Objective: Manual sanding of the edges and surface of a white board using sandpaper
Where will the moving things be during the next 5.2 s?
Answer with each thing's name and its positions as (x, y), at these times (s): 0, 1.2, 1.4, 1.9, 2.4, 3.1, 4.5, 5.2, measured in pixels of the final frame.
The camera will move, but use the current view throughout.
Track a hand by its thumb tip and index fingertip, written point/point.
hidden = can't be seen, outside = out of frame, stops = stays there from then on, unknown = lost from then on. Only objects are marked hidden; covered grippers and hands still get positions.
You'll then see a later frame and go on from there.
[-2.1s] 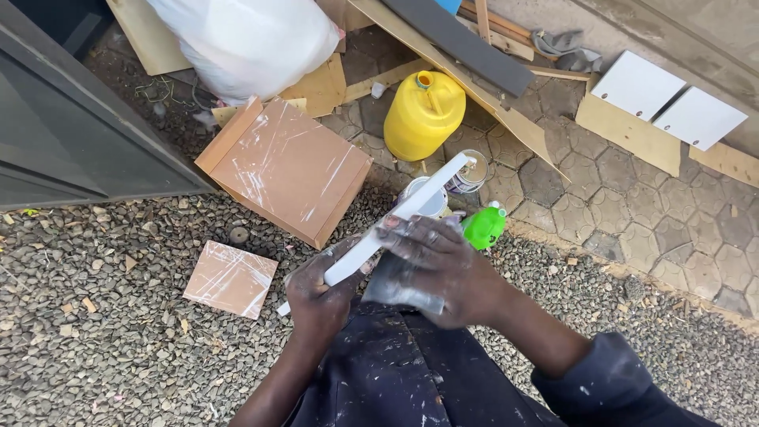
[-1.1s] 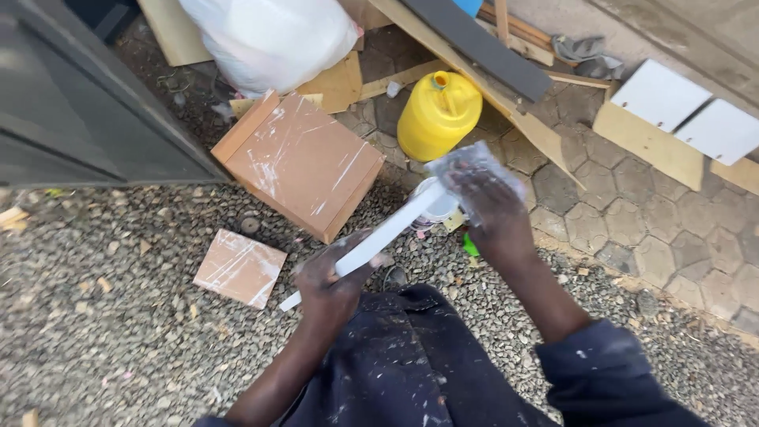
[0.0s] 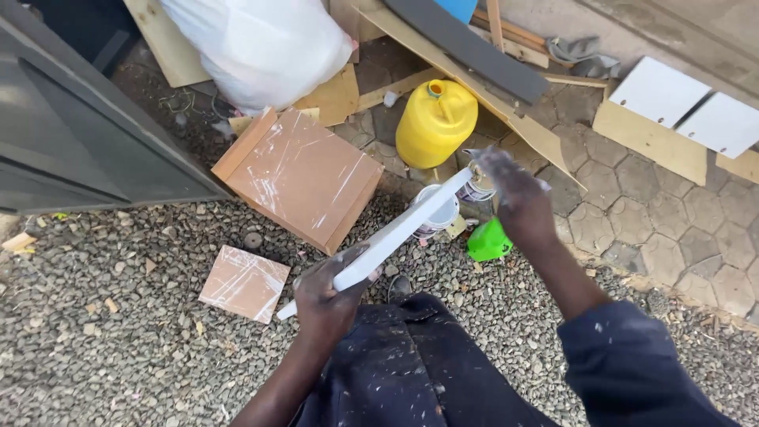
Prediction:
white board with two hinge holes: (389, 240) (396, 230) (397, 227) (394, 223) (382, 219) (424, 260) (500, 265) (502, 249)
gray sandpaper sheet: (503, 176) (507, 189) (425, 244) (488, 208) (445, 224) (472, 244) (515, 206) (538, 175)
left hand: (373, 269)/(361, 245) (386, 250)/(373, 230) (390, 247)/(376, 227) (370, 251)/(355, 231) (336, 229)/(309, 198) (436, 252)/(416, 234) (504, 274)/(488, 251) (485, 277)/(461, 254)
right hand: (493, 195)/(471, 168) (490, 213)/(475, 211) (434, 262)/(404, 270) (495, 207)/(483, 207) (467, 225)/(457, 209) (481, 248)/(463, 243) (539, 234)/(519, 218) (542, 196)/(526, 182)

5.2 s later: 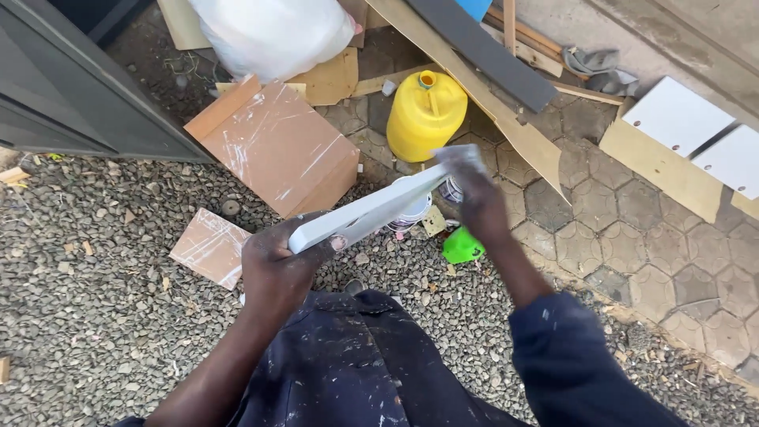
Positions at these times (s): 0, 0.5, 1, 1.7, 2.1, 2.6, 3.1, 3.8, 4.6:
white board with two hinge holes: (368, 219) (351, 212) (349, 209) (355, 217) (397, 216) (393, 210) (366, 183) (366, 204) (333, 164)
gray sandpaper sheet: (460, 166) (360, 197) (487, 199) (409, 215) (438, 210) (437, 187) (476, 214) (433, 181) (301, 164)
left hand: (337, 242)/(328, 219) (336, 224)/(328, 207) (297, 215)/(280, 201) (300, 240)/(294, 204) (379, 218)/(377, 198) (380, 217)/(368, 195) (328, 173)/(316, 163) (287, 253)/(307, 188) (269, 219)/(296, 187)
right hand: (462, 188)/(448, 172) (372, 222)/(348, 200) (494, 188)/(493, 173) (431, 217)/(398, 209) (459, 217)/(416, 208) (445, 211)/(427, 182) (497, 190)/(496, 175) (403, 148)/(410, 143) (270, 187)/(275, 141)

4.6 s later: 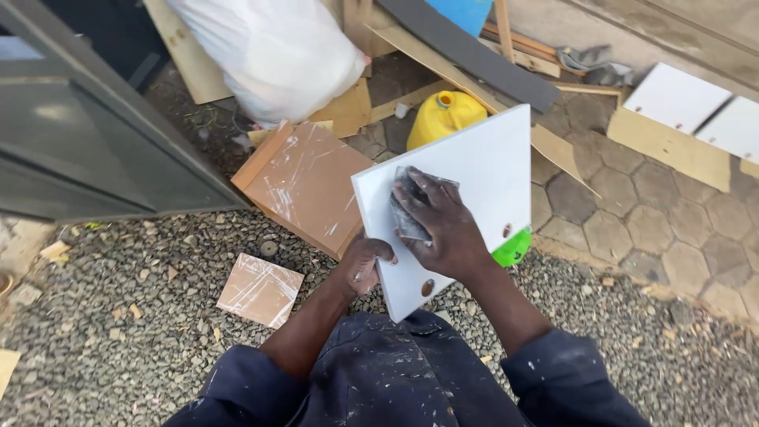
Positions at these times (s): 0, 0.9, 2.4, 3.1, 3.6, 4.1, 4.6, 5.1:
white board with two hinge holes: (448, 202) (429, 206) (406, 180) (427, 208) (454, 213) (425, 200) (394, 175) (410, 168)
gray sandpaper sheet: (421, 206) (454, 138) (401, 234) (410, 192) (405, 173) (432, 191) (472, 178) (381, 243)
left hand: (399, 262)/(410, 227) (348, 260)/(350, 243) (311, 195)/(333, 170) (337, 213)/(359, 202) (364, 211)/(379, 202) (339, 207)/(363, 192) (311, 175)/(342, 157) (327, 169)/(347, 163)
right hand: (394, 232)/(393, 189) (423, 142)/(434, 117) (394, 250)/(395, 204) (397, 211)/(394, 165) (369, 194)/(365, 148) (406, 203)/(410, 163) (435, 189)/(443, 161) (352, 280)/(351, 223)

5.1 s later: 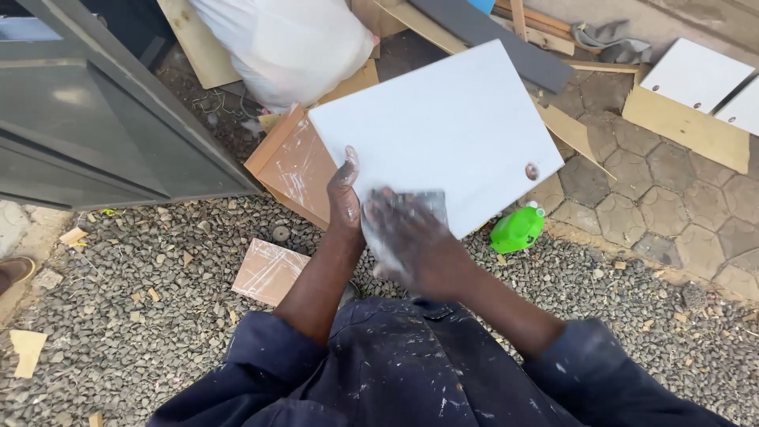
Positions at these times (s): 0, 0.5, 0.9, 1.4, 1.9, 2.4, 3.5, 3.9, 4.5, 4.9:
white board with two hinge holes: (433, 152) (447, 168) (452, 171) (408, 146) (434, 138) (424, 125) (460, 153) (479, 168) (459, 161) (450, 125)
gray sandpaper sheet: (406, 228) (509, 136) (460, 155) (452, 204) (518, 153) (594, 138) (577, 114) (460, 114) (566, 99) (524, 149)
left hand: (350, 154)/(368, 148) (359, 156)/(386, 140) (375, 160)/(401, 147) (361, 91)/(376, 105) (354, 199)/(372, 197) (343, 186)/(361, 168) (402, 198)/(420, 169) (425, 231)/(435, 191) (397, 189)/(415, 166) (379, 143)/(400, 131)
right hand: (378, 265)/(375, 209) (479, 143)/(498, 111) (432, 182)/(443, 137) (450, 206)/(443, 178) (510, 122)/(519, 118) (597, 133)/(611, 118) (533, 117)/(545, 87) (413, 148)/(413, 102) (543, 79)/(571, 55) (482, 155)/(497, 131)

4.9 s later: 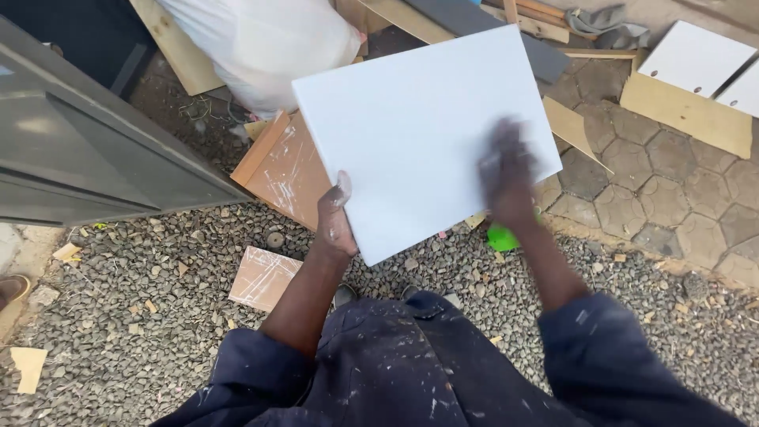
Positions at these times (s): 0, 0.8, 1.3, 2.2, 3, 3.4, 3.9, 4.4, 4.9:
white board with two hinge holes: (427, 142) (455, 171) (472, 193) (427, 156) (436, 193) (424, 200) (420, 204) (419, 210) (420, 220)
gray sandpaper sheet: (506, 164) (460, 142) (438, 133) (553, 164) (475, 130) (473, 98) (458, 126) (480, 97) (453, 131)
left hand: (352, 166)/(377, 148) (374, 205)/(385, 187) (414, 231)/(423, 192) (360, 177)/(385, 163) (384, 220)/(398, 187) (401, 254)/(407, 217) (401, 259)/(412, 230) (404, 248)/(416, 229) (399, 245)/(410, 232)
right hand: (463, 171)/(478, 144) (441, 151)/(455, 110) (420, 159)/(429, 126) (499, 173)/(517, 141) (439, 126)/(459, 86) (443, 110)/(445, 84) (453, 129)/(429, 115) (483, 128)/(443, 107) (475, 173)/(448, 158)

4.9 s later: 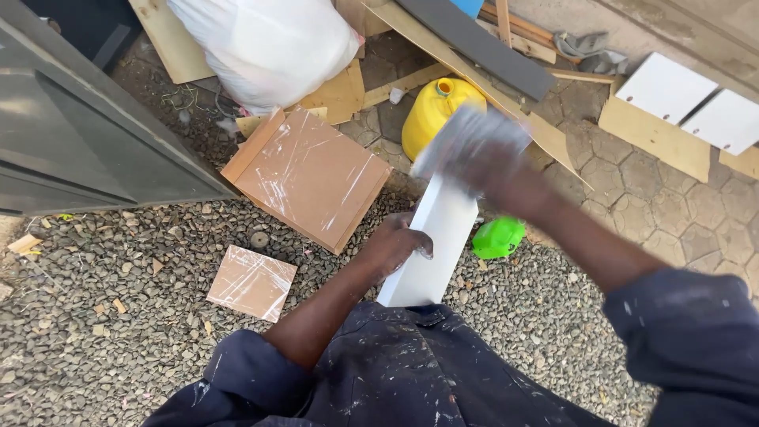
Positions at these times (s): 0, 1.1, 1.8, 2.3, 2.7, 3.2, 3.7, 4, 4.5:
white board with two hinge holes: (439, 231) (417, 199) (391, 184) (389, 182) (427, 172) (439, 209) (458, 220) (450, 229) (446, 236)
gray sandpaper sheet: (470, 145) (523, 165) (509, 158) (543, 170) (545, 169) (490, 211) (604, 165) (510, 204) (504, 237)
left hand: (419, 255)/(426, 242) (353, 236)/(364, 204) (328, 230)/(337, 191) (327, 221)/(336, 177) (294, 206)/(300, 160) (436, 217)/(427, 191) (437, 228)/(424, 210) (445, 238)/(435, 221) (444, 245)/(441, 227)
right hand: (489, 187)/(463, 170) (530, 167)/(534, 156) (504, 167)/(505, 156) (557, 149)/(534, 136) (555, 156)/(557, 152) (483, 195)/(488, 188) (607, 180)/(602, 170) (522, 242)/(511, 210) (522, 255)/(510, 232)

